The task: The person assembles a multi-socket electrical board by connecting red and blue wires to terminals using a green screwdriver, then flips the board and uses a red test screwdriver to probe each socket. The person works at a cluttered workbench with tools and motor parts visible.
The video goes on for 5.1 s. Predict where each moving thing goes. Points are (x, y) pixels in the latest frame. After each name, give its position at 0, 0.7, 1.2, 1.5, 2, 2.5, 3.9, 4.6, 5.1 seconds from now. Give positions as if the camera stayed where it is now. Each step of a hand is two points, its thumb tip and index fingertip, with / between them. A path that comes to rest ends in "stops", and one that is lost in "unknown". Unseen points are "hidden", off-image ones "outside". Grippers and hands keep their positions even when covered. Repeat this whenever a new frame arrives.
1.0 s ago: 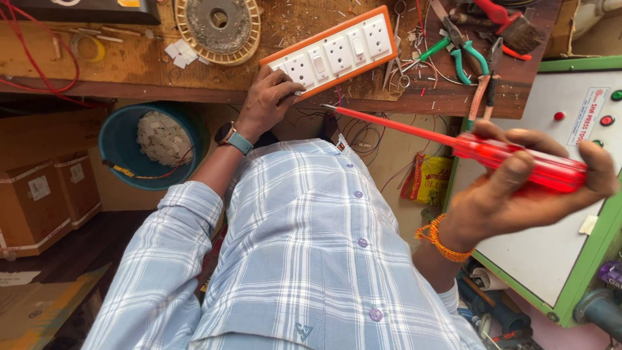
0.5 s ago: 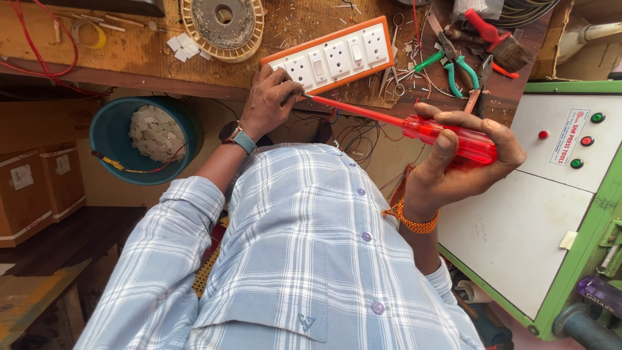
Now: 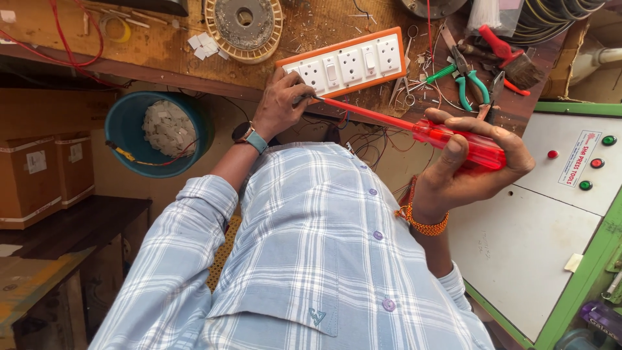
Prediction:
red screwdriver: (428, 132) (378, 127) (368, 85) (387, 86) (387, 95) (393, 82) (368, 91) stops
left hand: (308, 101)/(311, 94) (312, 99)/(313, 92) (313, 98)/(314, 93) (312, 98)/(315, 92) (311, 99)/(312, 93) (309, 98)/(309, 89) (339, 111)/(340, 75) (348, 97)/(339, 35) (351, 96)/(344, 28)
right hand: (462, 142)/(497, 133) (374, 145)/(387, 144) (383, 88)/(399, 55) (401, 85)/(432, 49) (397, 100)/(411, 73) (404, 92)/(413, 57) (362, 113)/(365, 77) (365, 122)/(367, 85) (371, 109)/(366, 94)

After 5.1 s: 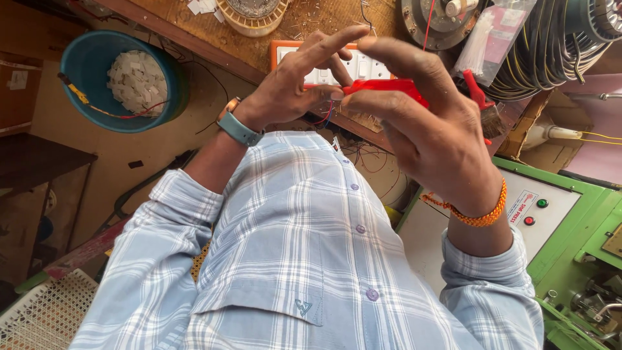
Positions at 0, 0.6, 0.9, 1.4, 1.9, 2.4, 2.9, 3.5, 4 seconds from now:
red screwdriver: (367, 87) (373, 78) (386, 71) (393, 78) (396, 89) (404, 101) (409, 117) (445, 130) (417, 137)
left hand: (346, 98)/(356, 29) (328, 80)/(330, 21) (238, 44)/(252, 11) (297, 98)/(286, 37) (302, 95)/(288, 42) (311, 101)/(292, 46) (322, 105)/(299, 53) (333, 113)/(313, 61) (330, 115)/(312, 63)
right hand: (365, 112)/(367, 93) (366, 92)/(385, 51) (386, 74)/(419, 40) (392, 92)/(423, 60) (402, 102)/(431, 71) (404, 115)/(433, 88) (420, 123)/(457, 101) (444, 141)/(501, 126) (420, 156)/(458, 137)

